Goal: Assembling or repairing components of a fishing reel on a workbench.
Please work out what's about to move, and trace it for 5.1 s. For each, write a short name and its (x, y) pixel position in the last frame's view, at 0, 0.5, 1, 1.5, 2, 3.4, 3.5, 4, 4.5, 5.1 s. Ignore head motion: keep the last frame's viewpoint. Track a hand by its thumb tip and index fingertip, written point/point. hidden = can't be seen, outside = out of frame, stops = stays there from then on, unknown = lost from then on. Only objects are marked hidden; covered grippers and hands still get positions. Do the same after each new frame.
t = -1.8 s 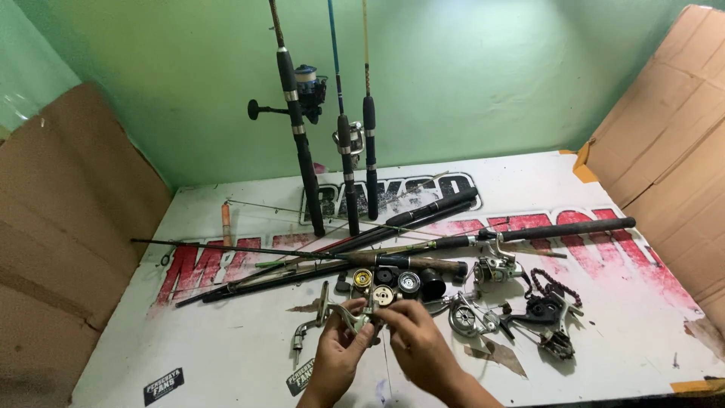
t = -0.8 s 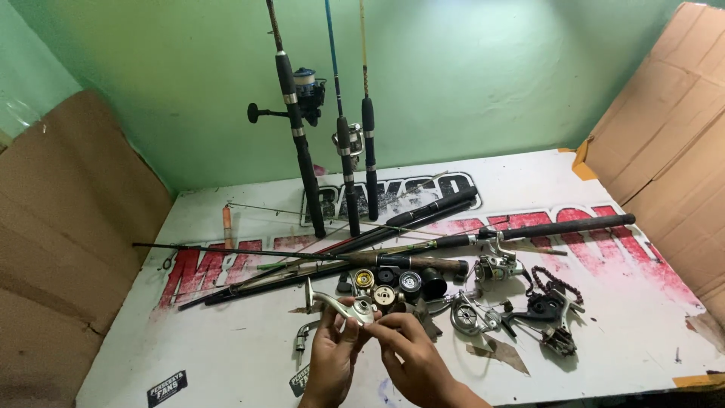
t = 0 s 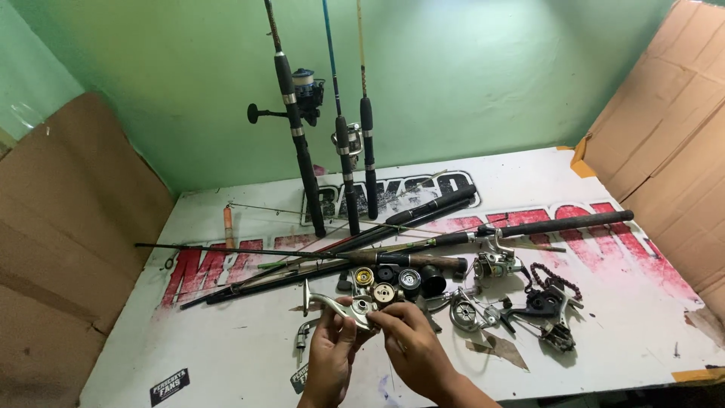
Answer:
thin white cotton swab: (399, 342) (399, 345) (401, 343) (401, 347) (401, 353) stops
right hand: (390, 335)/(371, 315) (392, 337)/(372, 317) (390, 333)/(372, 315) (385, 333)/(371, 316) (391, 340)/(371, 320) (393, 344)/(373, 319) (388, 344)/(372, 325) (389, 352)/(367, 334) (386, 348)/(369, 331) (388, 346)/(373, 326)

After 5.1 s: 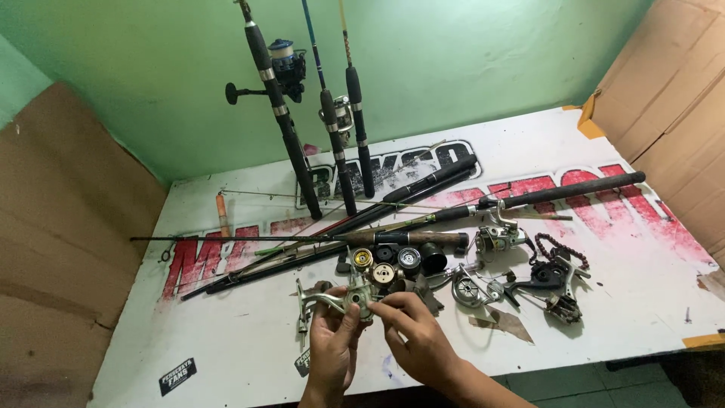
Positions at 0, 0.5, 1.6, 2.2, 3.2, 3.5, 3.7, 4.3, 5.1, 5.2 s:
left hand: (351, 309)/(346, 290) (353, 307)/(349, 285) (358, 311)/(358, 291) (348, 311)/(354, 290) (355, 310)/(346, 279) (350, 307)/(350, 285) (347, 308)/(358, 282) (359, 311)/(331, 287) (370, 319)/(357, 285) (367, 319)/(354, 284)
right hand: (388, 326)/(371, 306) (391, 325)/(374, 303) (385, 326)/(367, 310) (390, 328)/(370, 310) (384, 330)/(367, 312) (381, 337)/(357, 313) (387, 334)/(367, 314) (388, 329)/(371, 307) (398, 310)/(383, 292) (394, 319)/(377, 298)

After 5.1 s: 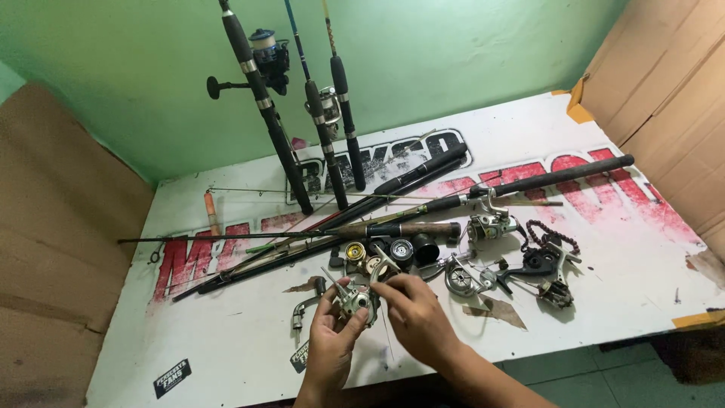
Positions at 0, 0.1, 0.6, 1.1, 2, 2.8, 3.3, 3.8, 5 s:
thin white cotton swab: (397, 314) (396, 324) (396, 320) (397, 334) (397, 333) hidden hidden (398, 331) (400, 330)
right hand: (391, 303)/(375, 286) (387, 312)/(368, 292) (389, 311)/(370, 288) (387, 323)/(367, 306) (385, 321)/(365, 303) (383, 324)/(363, 309) (386, 322)/(364, 307) stops

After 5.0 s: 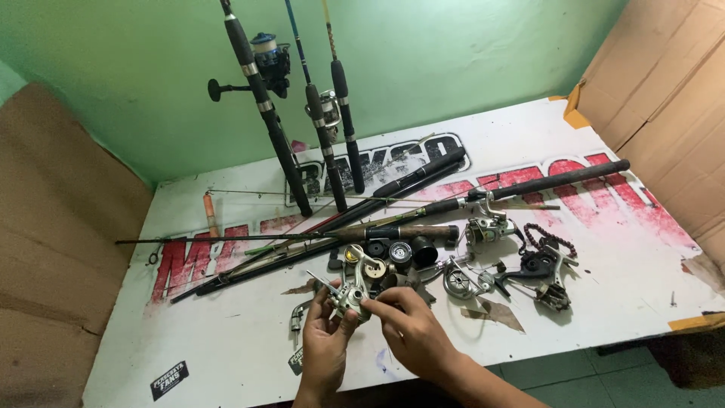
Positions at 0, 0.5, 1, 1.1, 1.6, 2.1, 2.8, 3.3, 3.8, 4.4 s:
silver fishing reel body: (353, 297) (354, 302) (353, 300) (353, 302) (353, 300) (353, 304) (352, 308) (354, 308) (357, 314) (356, 315)
left hand: (355, 313)/(339, 280) (361, 317)/(347, 284) (360, 318)/(345, 286) (359, 317)/(343, 286) (351, 312)/(340, 281) (359, 320)/(351, 288) (358, 322)/(349, 289) (362, 326)/(351, 292) (365, 333)/(355, 291) (369, 333)/(352, 291)

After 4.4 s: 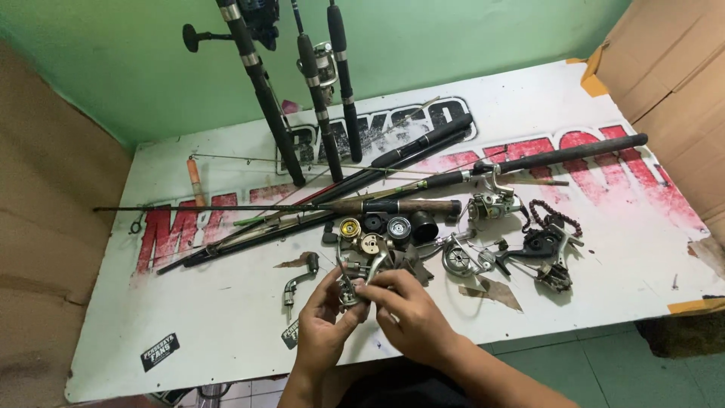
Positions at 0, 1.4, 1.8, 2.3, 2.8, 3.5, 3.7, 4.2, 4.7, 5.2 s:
silver fishing reel body: (351, 291) (347, 284) (346, 280) (348, 276) (348, 266) stops
left hand: (364, 309)/(347, 266) (357, 302)/(344, 267) (355, 299)/(341, 266) (357, 294)/(344, 261) (362, 276)/(347, 248) (359, 278)/(345, 245) (361, 279)/(347, 246) (360, 277)/(346, 242) (360, 277)/(350, 246) (361, 280)/(352, 246)
right hand: (384, 308)/(360, 289) (381, 300)/(359, 287) (382, 301)/(358, 285) (383, 296)/(360, 280) (382, 276)/(357, 265) (385, 283)/(363, 266) (387, 283)/(364, 264) (386, 284)/(364, 264) (384, 286)/(361, 268) (382, 291)/(360, 272)

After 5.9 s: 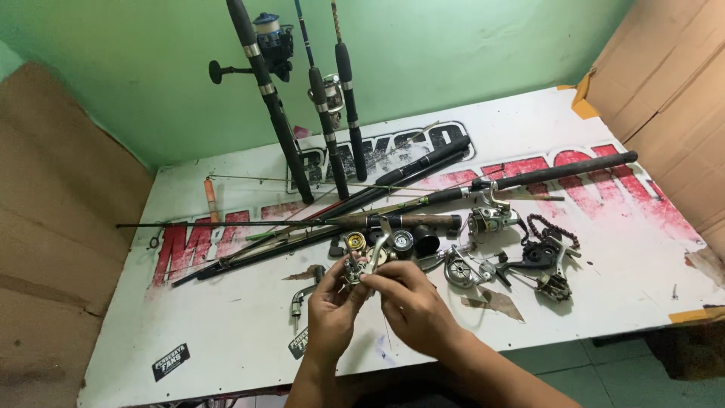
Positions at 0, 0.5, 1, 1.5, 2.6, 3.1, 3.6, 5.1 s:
left hand: (366, 287)/(356, 256) (365, 287)/(356, 256) (367, 290)/(357, 258) (366, 291)/(355, 260) (367, 286)/(357, 259) (366, 288)/(356, 259) (362, 289)/(352, 261) (342, 282)/(332, 260)

